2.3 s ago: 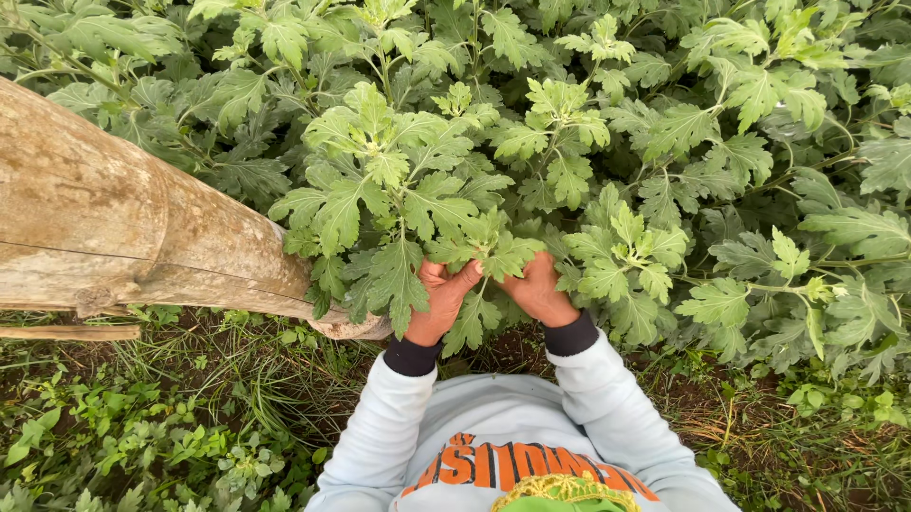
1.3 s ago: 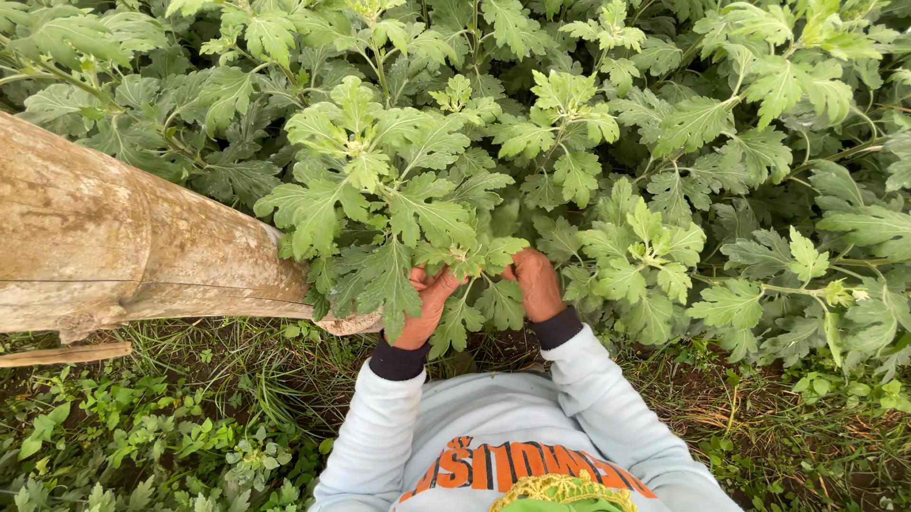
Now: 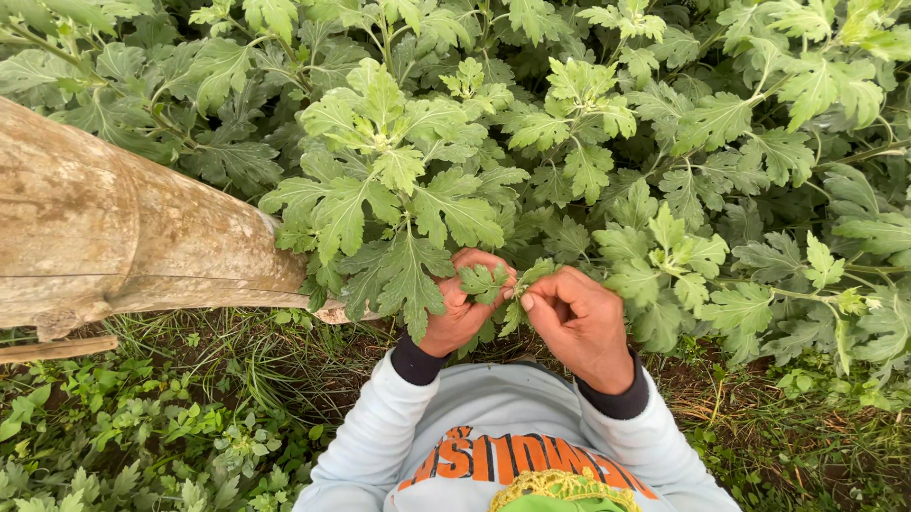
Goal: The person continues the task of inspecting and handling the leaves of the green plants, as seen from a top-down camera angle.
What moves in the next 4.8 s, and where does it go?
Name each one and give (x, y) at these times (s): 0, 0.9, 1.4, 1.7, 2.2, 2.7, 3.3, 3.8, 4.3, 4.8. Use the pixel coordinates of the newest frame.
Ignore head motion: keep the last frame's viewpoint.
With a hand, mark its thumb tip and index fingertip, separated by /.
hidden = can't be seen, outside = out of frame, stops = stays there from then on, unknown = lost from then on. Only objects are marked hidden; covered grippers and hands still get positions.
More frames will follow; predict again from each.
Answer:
small leafy chrysanthemum shoot: (510, 289) (509, 289) (506, 286) (507, 293) (504, 295) (491, 278) (490, 274) (484, 280) (477, 279) (462, 247)
left hand: (527, 290)/(506, 273) (490, 271)/(494, 274) (504, 296)/(480, 248) (492, 298)/(475, 233) (512, 305)/(503, 254) (491, 303)/(477, 255) (493, 290)/(463, 239) (475, 282)/(465, 237) (457, 276)/(468, 245) (429, 273)/(452, 266)
right hand: (525, 295)/(529, 303) (532, 286)/(523, 301) (523, 286)/(516, 280) (524, 290)/(515, 289) (521, 292)/(515, 291) (508, 301)/(497, 289) (510, 296)/(496, 278) (499, 300)/(492, 286) (494, 289)/(484, 275) (534, 283)/(541, 256)

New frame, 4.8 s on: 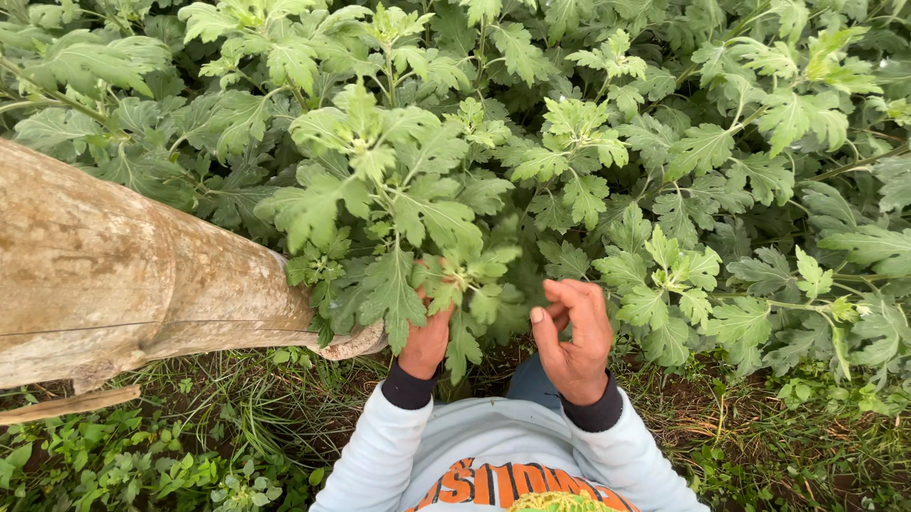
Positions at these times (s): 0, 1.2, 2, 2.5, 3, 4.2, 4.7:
small leafy chrysanthemum shoot: (467, 277) (460, 136) stops
leafy chrysanthemum shoot: (576, 138) (573, 174) (651, 174) (716, 69) stops
tall broad-leaved chrysanthemum shoot: hidden outside outside outside outside (528, 100) (519, 188)
left hand: (437, 304)/(458, 296) (558, 196)/(552, 189) (577, 201)/(573, 200) (563, 223)/(557, 204) (541, 233)/(519, 204) (514, 208)/(500, 168) (495, 194)/(498, 192)
right hand: (541, 309)/(546, 283) (554, 189)/(556, 180) (585, 196)/(586, 191) (625, 186)/(616, 191) (532, 251)/(517, 222) (513, 117)/(512, 112) (502, 160)/(503, 158)

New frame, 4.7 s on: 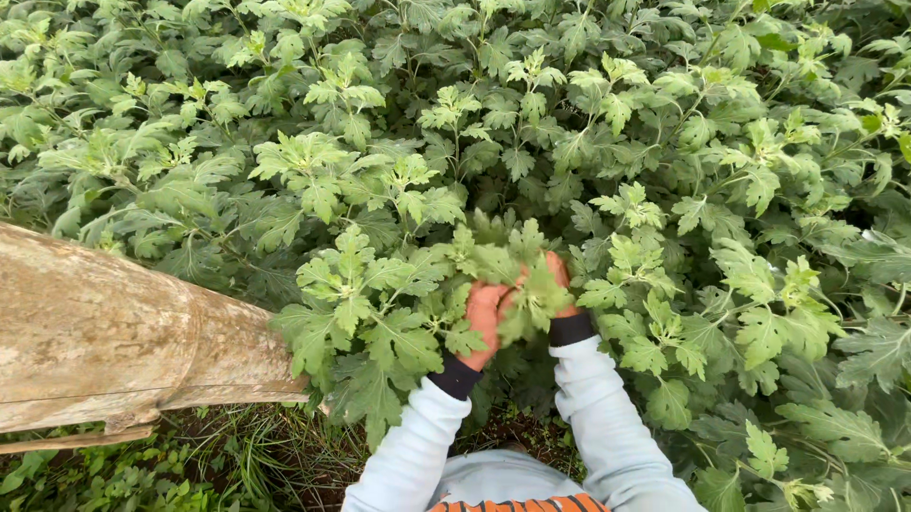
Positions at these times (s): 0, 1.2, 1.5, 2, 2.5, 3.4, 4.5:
tall broad-leaved chrysanthemum shoot: (530, 284) (511, 273) (517, 281) (516, 275) (516, 271) (516, 274) (518, 282)
left hand: (501, 291)/(504, 289) (489, 296)/(499, 290) (498, 301)/(493, 288) (495, 287)/(499, 283) (495, 279)/(500, 291) (498, 298)/(495, 307) (505, 314)/(494, 304)
right hand: (525, 250)/(527, 249) (520, 273)/(532, 283) (535, 275)/(540, 270) (518, 302)/(533, 281) (516, 290)/(515, 277) (539, 292)/(538, 283) (553, 276)/(552, 273)

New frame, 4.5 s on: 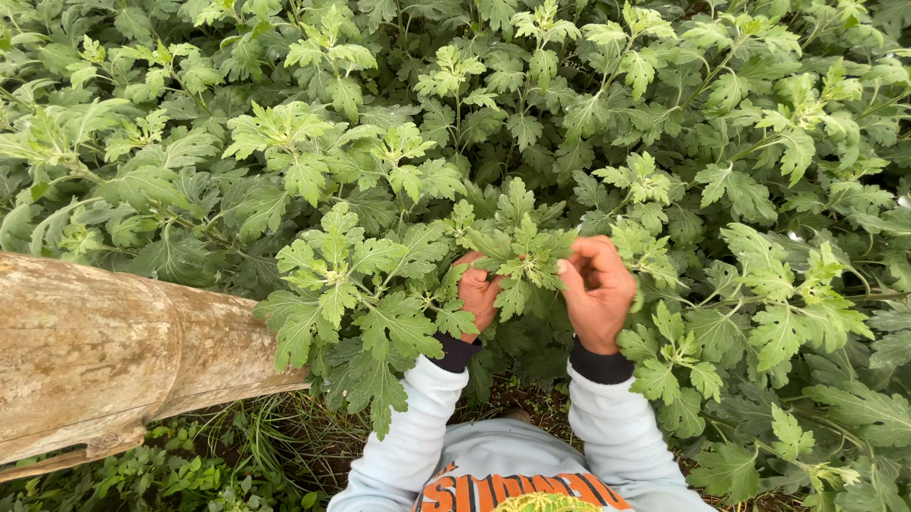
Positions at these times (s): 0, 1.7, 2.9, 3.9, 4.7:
left hand: (508, 288)/(496, 277) (484, 265)/(472, 261) (497, 286)/(496, 275) (518, 270)/(514, 257) (518, 267)/(508, 254)
right hand: (564, 255)/(563, 253) (525, 273)/(528, 267) (528, 271)/(531, 266) (530, 258)/(528, 242) (524, 262)/(525, 244)

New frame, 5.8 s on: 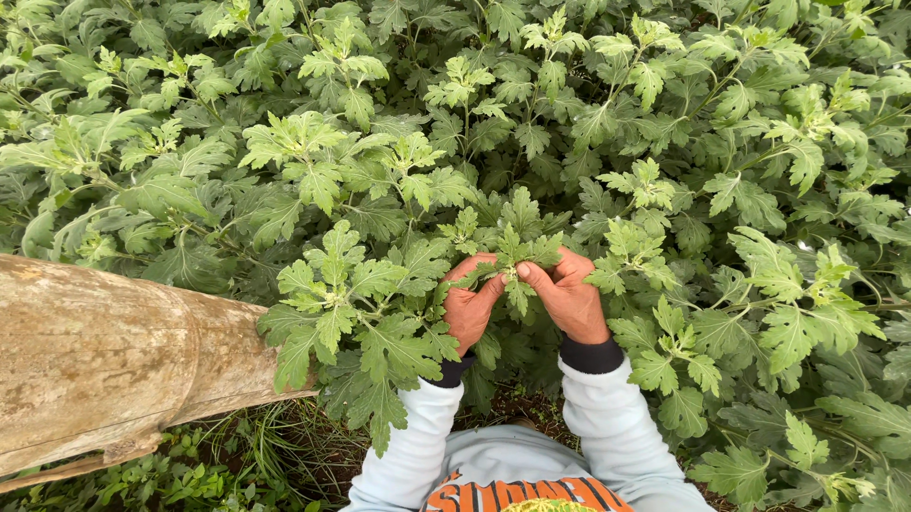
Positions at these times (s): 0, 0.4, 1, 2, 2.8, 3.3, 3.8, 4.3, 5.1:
tall broad-leaved chrysanthemum shoot: (511, 266) (507, 257) (485, 255) (477, 259) (482, 267) (482, 265) (493, 271) (521, 72) (521, 72)
left hand: (506, 275)/(500, 268) (499, 275)/(495, 269) (472, 285)/(463, 299) (465, 290)/(454, 293) (469, 304)/(461, 307) (470, 305)/(464, 307) (482, 300)/(470, 288) (470, 280)/(483, 288) (495, 275)/(505, 278)
right hand: (527, 265)/(527, 265) (527, 262)/(529, 248) (509, 262)/(511, 263) (519, 273)/(524, 267) (511, 259)/(523, 248) (512, 266)/(521, 264) (519, 247)/(524, 254) (528, 262)/(523, 276) (625, 89)/(646, 83)

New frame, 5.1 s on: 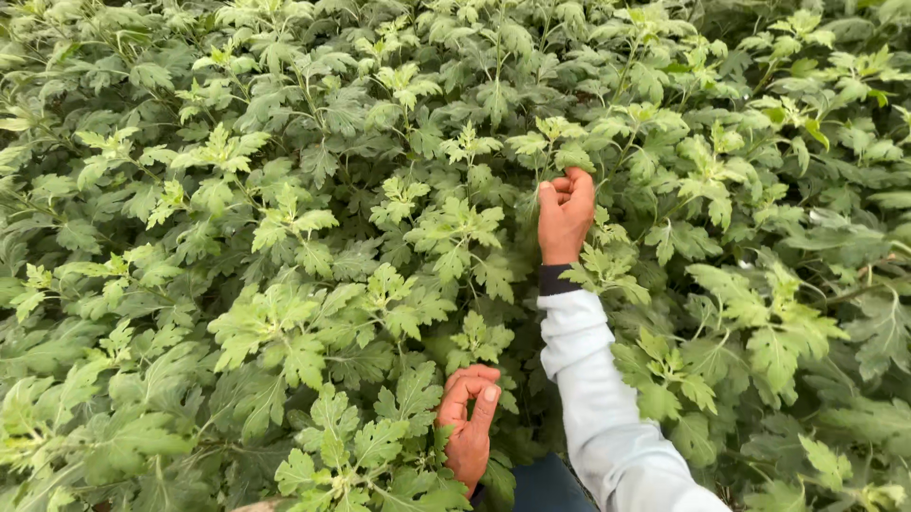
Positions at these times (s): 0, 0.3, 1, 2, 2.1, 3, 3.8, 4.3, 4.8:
slender chrysanthemum shoot: (551, 141) (549, 126) (546, 229) (545, 222) (544, 225) (542, 227) (540, 221) stops
left hand: (489, 393)/(499, 389) (527, 344)/(533, 355) (551, 248)/(531, 232) (545, 234)/(538, 225) (545, 237)/(538, 227) (534, 246)/(534, 238) (532, 248)/(533, 237) (532, 234)/(535, 244) (536, 232)/(534, 237)
right hand: (547, 184)/(562, 175) (539, 148)/(556, 167) (548, 244)/(549, 241) (540, 242)/(542, 234) (538, 243)/(542, 234) (540, 248)/(544, 239) (544, 237)/(541, 235) (542, 240)/(539, 247) (546, 232)/(542, 253)

